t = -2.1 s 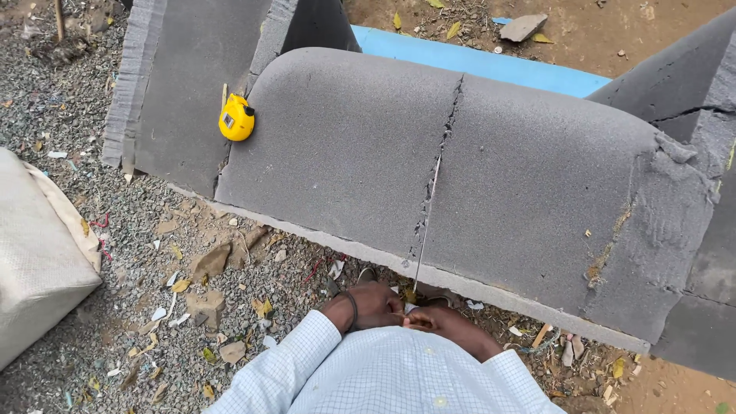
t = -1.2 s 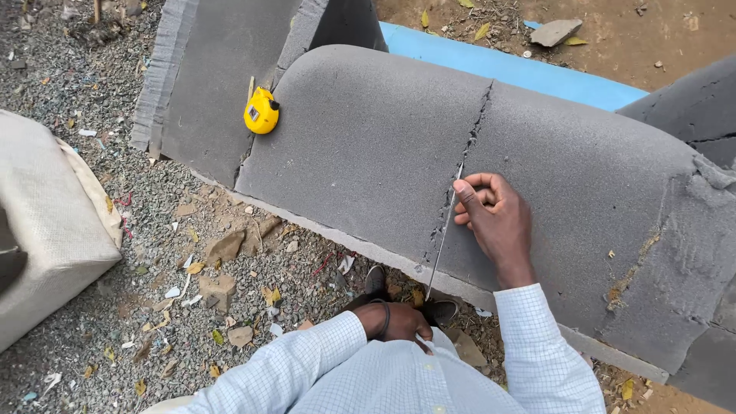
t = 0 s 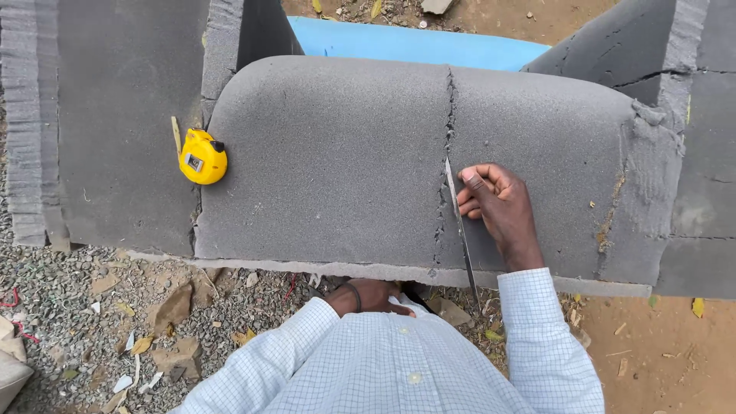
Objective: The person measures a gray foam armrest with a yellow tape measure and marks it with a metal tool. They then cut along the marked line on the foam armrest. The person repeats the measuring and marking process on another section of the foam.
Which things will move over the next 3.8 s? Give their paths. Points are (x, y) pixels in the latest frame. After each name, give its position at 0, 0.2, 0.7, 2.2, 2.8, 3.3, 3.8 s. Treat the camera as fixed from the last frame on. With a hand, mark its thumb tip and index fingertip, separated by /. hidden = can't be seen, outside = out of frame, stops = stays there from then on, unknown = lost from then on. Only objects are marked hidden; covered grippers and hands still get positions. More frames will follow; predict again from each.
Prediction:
metal hacksaw blade: (462, 233) (462, 233) (459, 236) (455, 267) (458, 277) (450, 275) (452, 278)
left hand: (414, 317)/(400, 306) (413, 307)/(396, 307) (394, 308)/(387, 298) (436, 166)/(454, 131) (438, 162)/(456, 130) stops
right hand: (466, 169)/(462, 173) (467, 172)/(464, 173) (449, 207)/(463, 181) (450, 255)/(448, 216) (455, 264)/(450, 225) (447, 264)/(447, 228) (448, 267)/(448, 228)

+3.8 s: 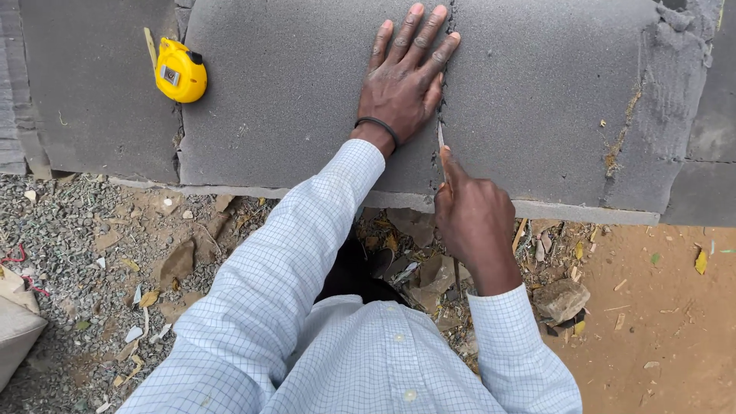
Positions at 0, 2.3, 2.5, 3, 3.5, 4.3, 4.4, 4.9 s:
metal hacksaw blade: (449, 201) (429, 249) (429, 236) (446, 296) (453, 52) (450, 151) (447, 167) (441, 264)
left hand: (438, 72)/(459, 34) (441, 75)/(438, 68) (441, 70)/(431, 76) (440, 93)/(428, 37) (433, 96)/(421, 37) (424, 97)/(423, 44) stops
right hand: (445, 190)/(446, 150) (433, 230)/(430, 194) (425, 222)/(428, 189) (454, 316)/(449, 277) (459, 46)/(458, 5) (444, 135)/(441, 102) (446, 159)/(442, 124) (440, 270)/(436, 232)

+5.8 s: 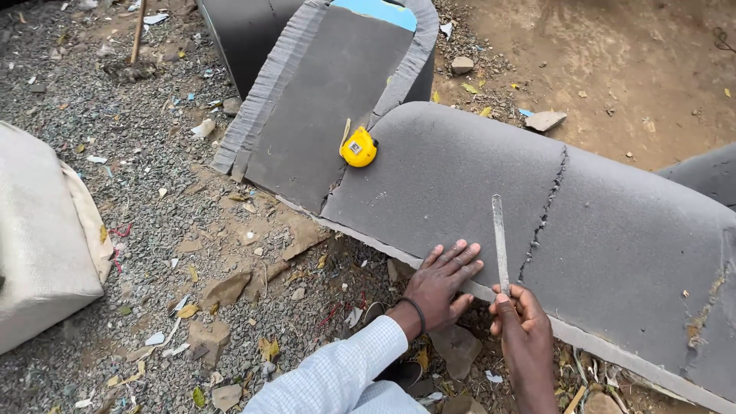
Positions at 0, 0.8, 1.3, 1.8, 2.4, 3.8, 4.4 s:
yellow tape measure: (359, 148) (359, 148) (317, 164) (275, 180) (214, 210) (252, 220) (234, 206)
metal hacksaw blade: (504, 276) (532, 263) (464, 231) (392, 197) (271, 181) (270, 194) (250, 173)
left hand: (471, 299)/(482, 263) (400, 176)/(382, 140) (402, 171)/(404, 155) (286, 173)/(295, 170) (225, 202)/(231, 186) (255, 212)/(265, 192) (219, 163)/(252, 161)
right hand: (502, 296)/(495, 284) (511, 265)/(518, 288) unknown

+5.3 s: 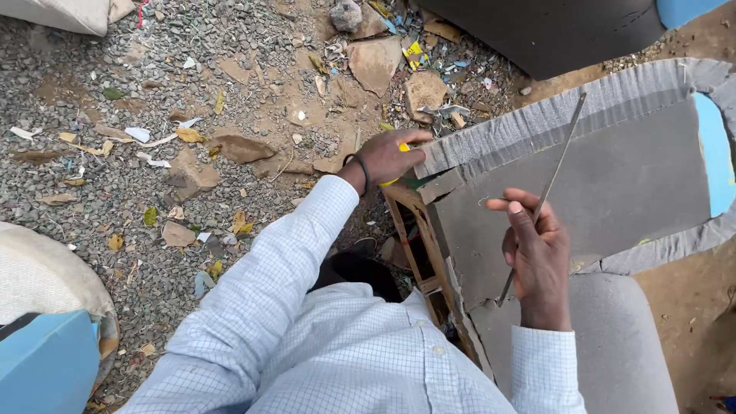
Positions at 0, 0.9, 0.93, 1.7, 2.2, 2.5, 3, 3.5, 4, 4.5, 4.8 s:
yellow tape measure: (397, 161) (390, 177) (386, 177) (415, 232) (405, 259) (417, 258) (419, 259) (418, 255) (419, 254) (415, 253) (399, 274)
metal hacksaw blade: (542, 201) (443, 123) (443, 121) (432, 247) (482, 247) (481, 220) (480, 216) (475, 221) (474, 220) (478, 221) (504, 255)
left hand: (426, 166)/(432, 142) (415, 170)/(411, 148) (412, 171)/(407, 151) (447, 233)/(446, 222) (432, 245)/(425, 218) (451, 239)/(438, 208) (448, 237)/(430, 207) (447, 236)/(434, 208) (443, 219)/(441, 226) (441, 221)/(445, 217) (425, 242)/(425, 233)
right hand: (515, 202)/(511, 190) (441, 157)/(454, 130) (440, 153)/(454, 128) (428, 258)/(430, 253) (459, 235)/(462, 234) (459, 216)/(459, 215) (460, 216)/(459, 215) (462, 235)/(473, 226) (407, 289)/(406, 280) (454, 215)/(459, 210) (482, 248)/(482, 254)

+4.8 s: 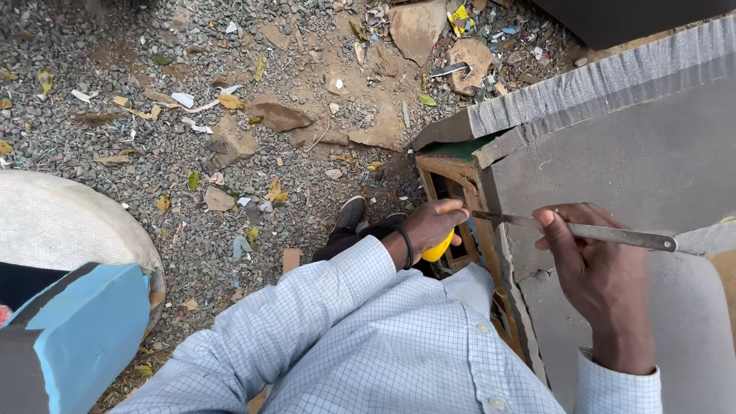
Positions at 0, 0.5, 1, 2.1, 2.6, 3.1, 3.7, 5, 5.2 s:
yellow tape measure: (437, 245) (459, 258) (468, 250) (651, 297) (560, 222) (520, 215) (505, 218) (653, 200) (686, 194)
metal hacksaw blade: (558, 228) (536, 242) (506, 228) (493, 217) (490, 209) (484, 225) (476, 240) (447, 247) (459, 246)
left hand: (468, 212)/(467, 205) (494, 232)/(483, 219) (488, 206)/(484, 221) (498, 203)/(502, 218) (520, 205)/(489, 208) (504, 208)/(488, 205) (499, 219)/(495, 211) (480, 220)/(474, 216) (484, 219)/(478, 218)
right hand: (539, 215)/(536, 224) (520, 227)/(518, 231) (493, 277)/(513, 262) (670, 300)/(642, 253) (559, 238)/(544, 209) (516, 235)/(524, 197) (509, 241)/(507, 206) (642, 200)/(634, 197) (674, 190)/(669, 186)

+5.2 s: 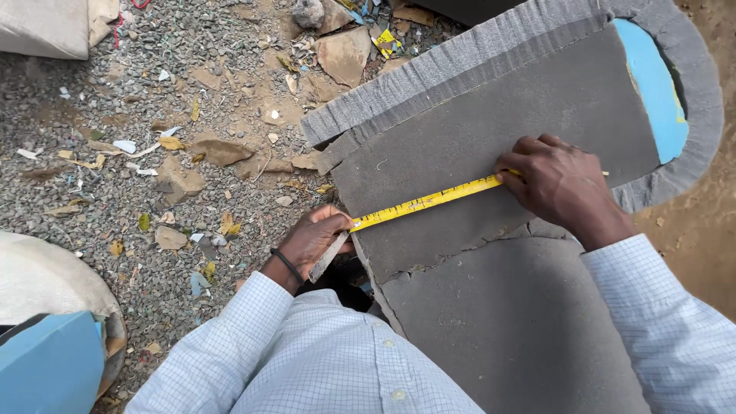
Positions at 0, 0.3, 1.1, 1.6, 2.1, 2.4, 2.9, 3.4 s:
yellow tape measure: (514, 176) (532, 166) (607, 199) (632, 247) (653, 259) (652, 261) (616, 258) (600, 268)
metal hacksaw blade: (330, 254) (341, 249) (306, 246) (262, 213) (259, 202) (262, 202) (306, 218) (269, 208)
left hand: (351, 224)/(348, 225) (351, 214)/(347, 219) (333, 220)/(340, 214) (319, 219)/(315, 220) (321, 213)/(317, 217) (321, 213)/(321, 216) (357, 218)/(345, 223) (320, 208)/(329, 216)
right hand: (500, 174)/(503, 171) (519, 166)/(519, 159) (591, 192)/(584, 194) (626, 230)/(621, 233) (680, 234)/(667, 235) (679, 237)/(668, 237) (634, 230)/(629, 231) (622, 240)/(613, 232)

